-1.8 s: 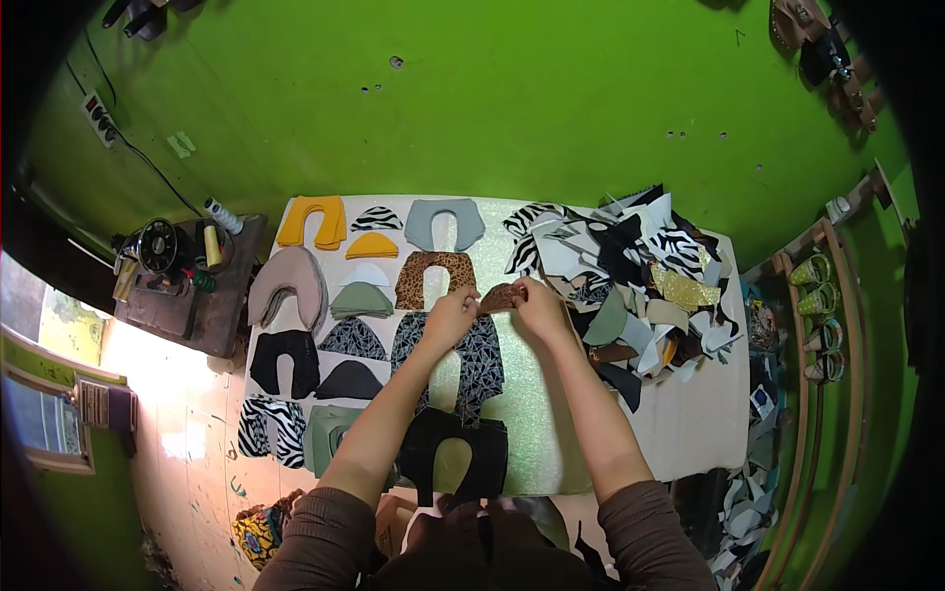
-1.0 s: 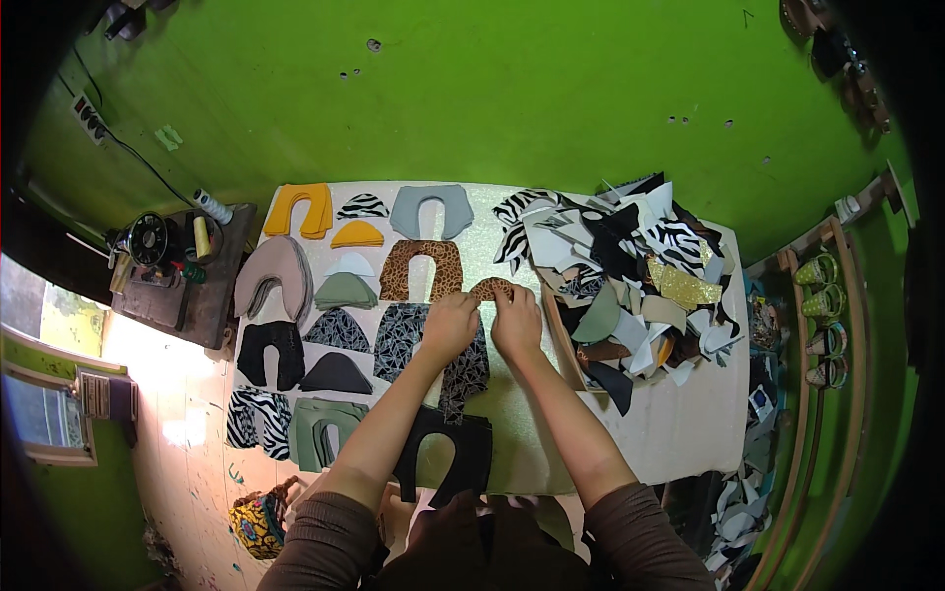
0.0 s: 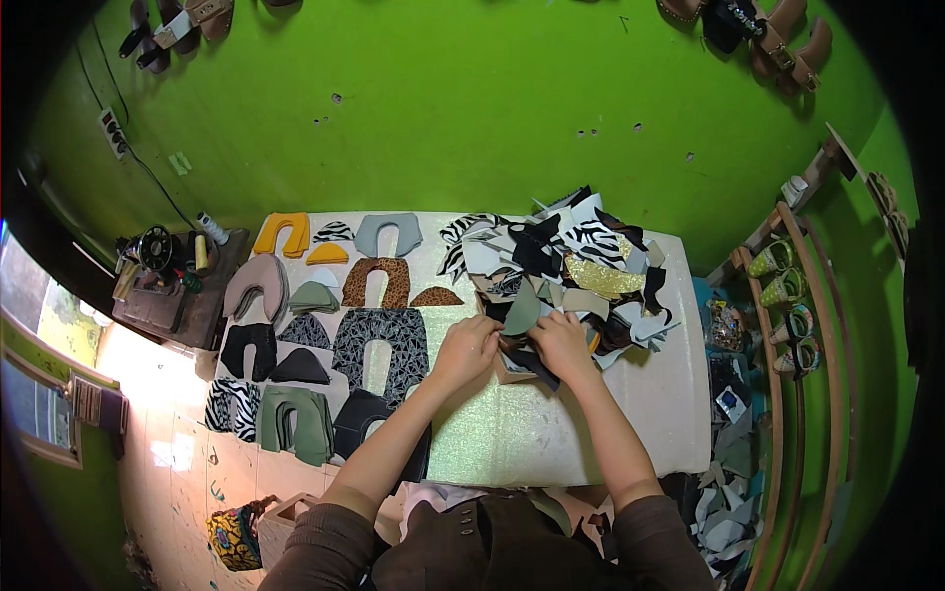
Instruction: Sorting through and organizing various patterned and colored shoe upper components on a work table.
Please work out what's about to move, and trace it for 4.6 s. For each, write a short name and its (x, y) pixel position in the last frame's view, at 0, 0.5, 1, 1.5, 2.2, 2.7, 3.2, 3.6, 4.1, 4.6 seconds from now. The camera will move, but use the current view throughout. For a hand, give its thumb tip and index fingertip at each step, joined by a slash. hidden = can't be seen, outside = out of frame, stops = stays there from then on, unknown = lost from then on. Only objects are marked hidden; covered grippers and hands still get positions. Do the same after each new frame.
leopard print U-shaped upper: hidden (504, 313) (531, 296) (490, 317) (382, 297) (379, 266) stops
stack of dark navy U-shaped uppers: (365, 411) (365, 411) (365, 411) (365, 411) (365, 411) (365, 411) (365, 411) (364, 409) (395, 421) (380, 407)
left hand: (494, 335)/(498, 328) (495, 320)/(495, 321) (515, 325)/(516, 320) (474, 306)/(479, 305) (371, 310)/(371, 298) (362, 278)/(360, 278) (359, 288)/(358, 273) (363, 383)/(365, 365) (390, 419)/(392, 394) (381, 412)/(371, 383)
right hand: (539, 342)/(532, 335) (556, 316)/(549, 307) (545, 305)/(535, 296) (524, 313)/(515, 282) (415, 297)/(418, 296) (410, 267)/(415, 265) (408, 280)/(411, 265) (388, 385)/(393, 352) (412, 429)/(422, 392) (405, 412)/(412, 376)

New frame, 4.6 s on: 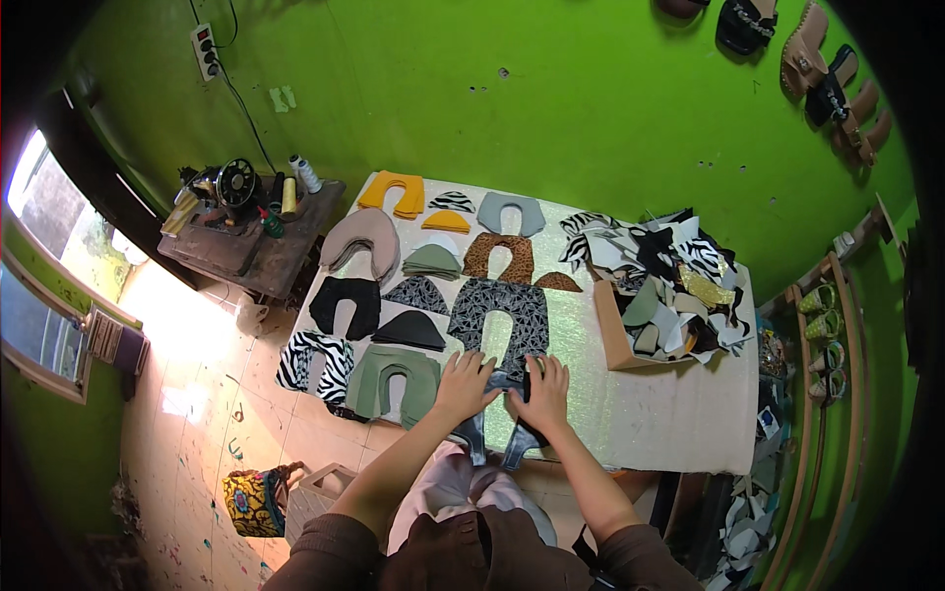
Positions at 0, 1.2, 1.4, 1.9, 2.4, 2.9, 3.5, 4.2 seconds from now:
white half-moon piece: (439, 241) (439, 241) (439, 241) (439, 241) (439, 241) (441, 242) (446, 241) (446, 222)
left hand: (494, 387)/(492, 356) (441, 215)/(449, 205) (441, 209)/(447, 200) (440, 229)/(447, 211) (443, 234)/(448, 222) (438, 244)/(446, 228) (436, 255)/(445, 242) (430, 284)/(441, 254)
right hand: (516, 389)/(533, 355) (473, 222)/(467, 211) (469, 216)/(467, 206) (464, 236)/(457, 214) (462, 233)/(458, 221) (459, 240)/(456, 226) (459, 251)/(456, 246) (446, 289)/(444, 251)

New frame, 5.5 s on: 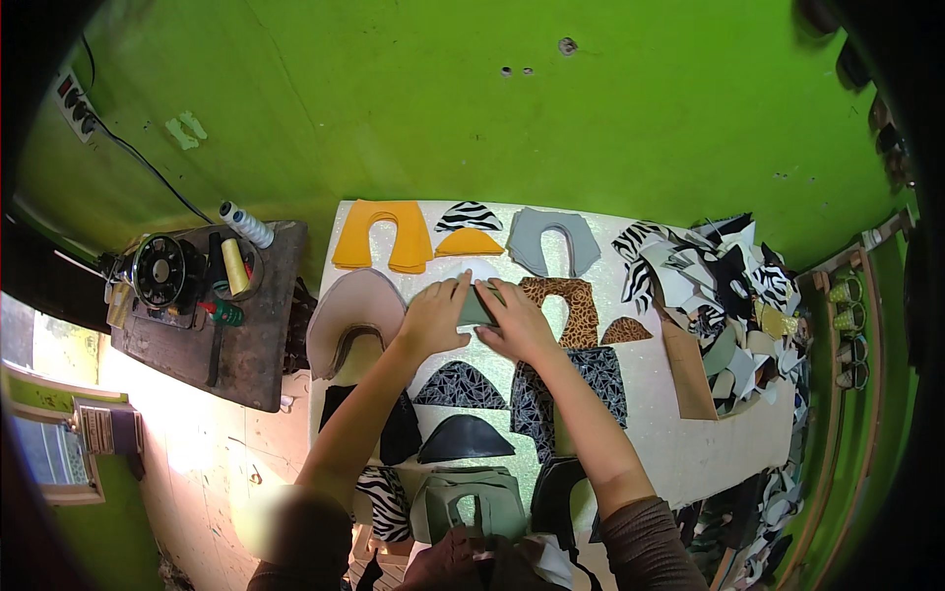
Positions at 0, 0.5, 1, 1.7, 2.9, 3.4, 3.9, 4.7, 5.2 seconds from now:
leopard print half-moon piece: (626, 329) (613, 330) (623, 332) (475, 345) (463, 350) stops
black and grey patterned half-moon pieces: (461, 386) (461, 386) (461, 386) (461, 386) (461, 385) (468, 387) (480, 387) (477, 402) (477, 402)
left hand: (463, 329)/(469, 274) (591, 341)/(592, 332) (603, 333)/(609, 315) (452, 347)/(446, 341) (440, 380)/(438, 369) (451, 380)/(450, 357) (464, 373)/(458, 346) (683, 420)/(685, 402) (711, 411)/(710, 399)
right hand: (488, 326)/(484, 282) (623, 330)/(621, 310) (619, 338)/(621, 326) (496, 347)/(500, 333) (481, 390)/(479, 365) (494, 378)/(487, 358) (500, 365)/(486, 341) (686, 417)/(685, 401) (767, 390)/(765, 380)

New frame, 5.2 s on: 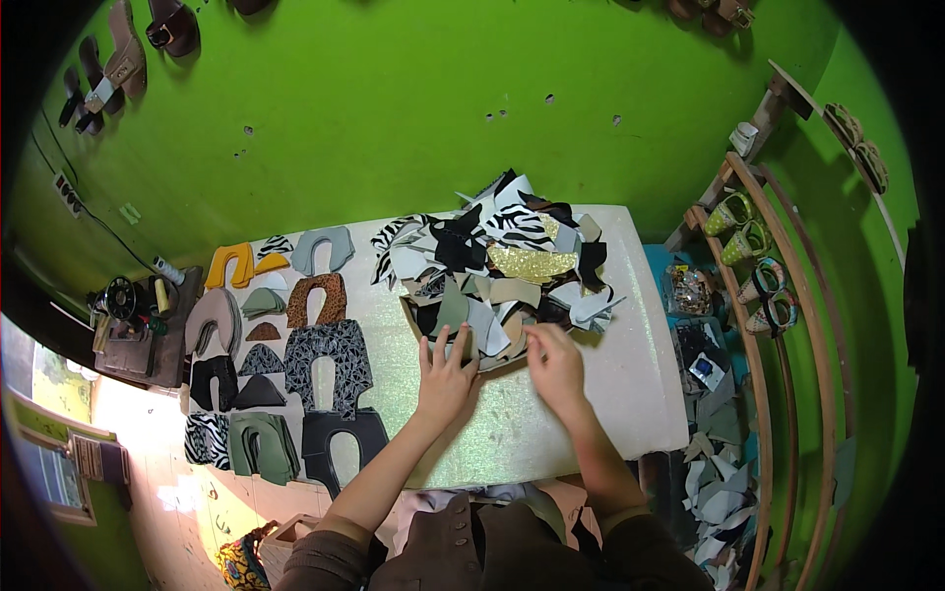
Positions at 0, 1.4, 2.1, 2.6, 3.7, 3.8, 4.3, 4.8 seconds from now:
cardboard box of mixed shoe pieces: (498, 273) (477, 286) stops
bunch of black and leopard print pieces: hidden (516, 300) (504, 274) (508, 296) (529, 329) (524, 335) (519, 305) (534, 305)
brown-backed leopard print uppers: hidden (495, 347) (486, 310) (479, 278) (499, 305) (489, 302) (450, 294) (440, 340)
left hand: (480, 376)/(474, 363) (461, 347)/(460, 329) (483, 298)/(469, 269) (446, 286)/(443, 282) (478, 314)/(459, 286) (487, 314)/(470, 289) (437, 273)/(440, 261) (437, 318)/(447, 301)
right hand: (535, 342)/(530, 330) (517, 292)/(526, 298) (525, 208)/(529, 231) (518, 265)/(510, 261) (520, 279)/(518, 265) (507, 274)/(504, 260) (513, 298)/(514, 274) (465, 353)/(461, 317)

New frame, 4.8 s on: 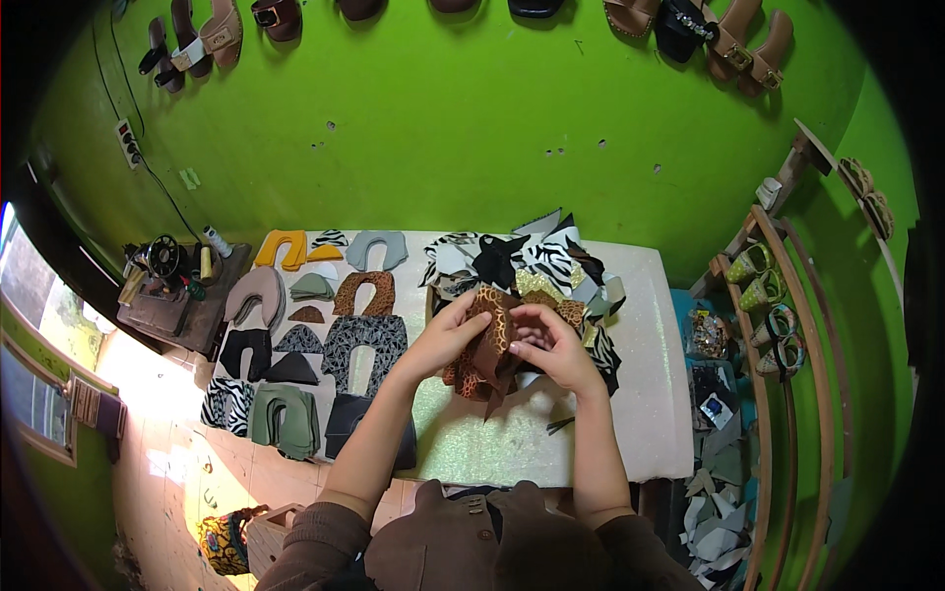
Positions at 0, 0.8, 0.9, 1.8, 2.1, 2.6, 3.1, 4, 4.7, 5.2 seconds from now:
brown-backed leopard print uppers: (490, 332) (382, 384) (375, 390) (379, 397) (394, 429) (371, 375) (360, 363) (380, 370) (376, 377) (355, 371)
brown-backed leopard print upper: hidden (458, 349) (458, 349) (458, 349) (458, 349) (465, 353) (449, 371) (476, 364) stops
left hand: (491, 313)/(499, 302) (374, 353)/(400, 368) (376, 364)/(400, 370) (367, 393)/(375, 396) (386, 437)/(396, 429) (375, 373)/(379, 370) (359, 360)/(365, 358) (383, 381)/(384, 353) (379, 389)/(381, 362) (345, 349)/(369, 359)
right hand: (510, 347)/(510, 316) (405, 372)/(406, 365) (397, 377)/(399, 369) (389, 417)/(391, 411) (408, 420)/(409, 417) (456, 380)/(479, 366) (466, 344)/(474, 335) (412, 361)/(414, 358) (398, 387)/(402, 363) (382, 393)/(379, 385)

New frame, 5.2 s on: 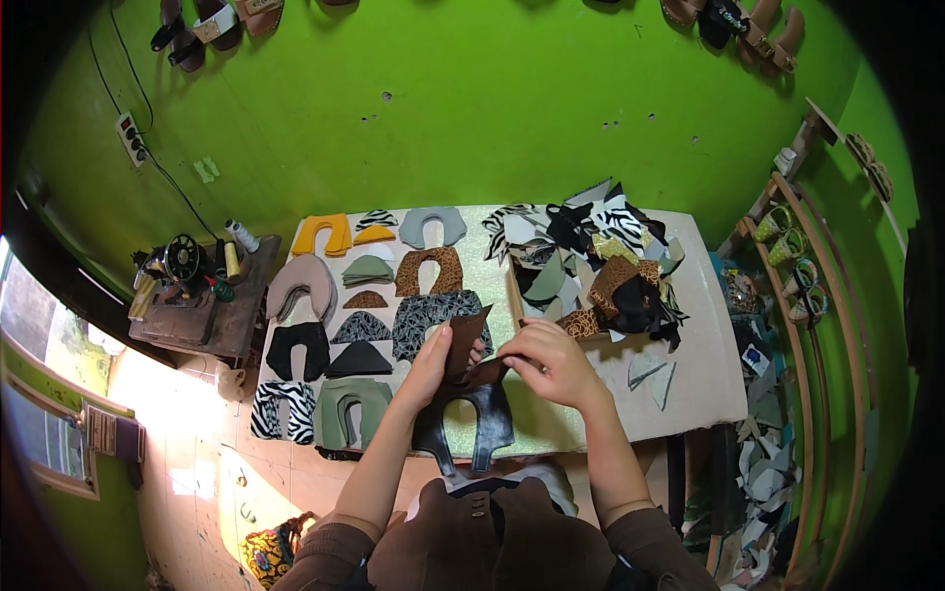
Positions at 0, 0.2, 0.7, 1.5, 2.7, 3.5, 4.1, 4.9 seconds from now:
brown-backed leopard print uppers: (468, 346) (464, 352) (478, 365) (536, 419) (429, 261) (431, 253) stops
brown-backed leopard print upper: (577, 324) (577, 324) (577, 324) (577, 324) (577, 324) (577, 324) (577, 324) (546, 348)
left hand: (446, 325)/(469, 334) (439, 328)/(472, 333) (486, 372)/(488, 347) (531, 420)/(534, 406) (409, 281)/(403, 275) (430, 276)/(428, 255) (432, 297)/(429, 278) (527, 348)/(527, 327)
right hand: (509, 363)/(506, 354) (493, 371)/(488, 363) (494, 352)/(496, 342) (529, 430)/(530, 389) (448, 266)/(456, 254) (440, 268)/(442, 247) (442, 293)/(448, 273) (561, 344)/(550, 321)

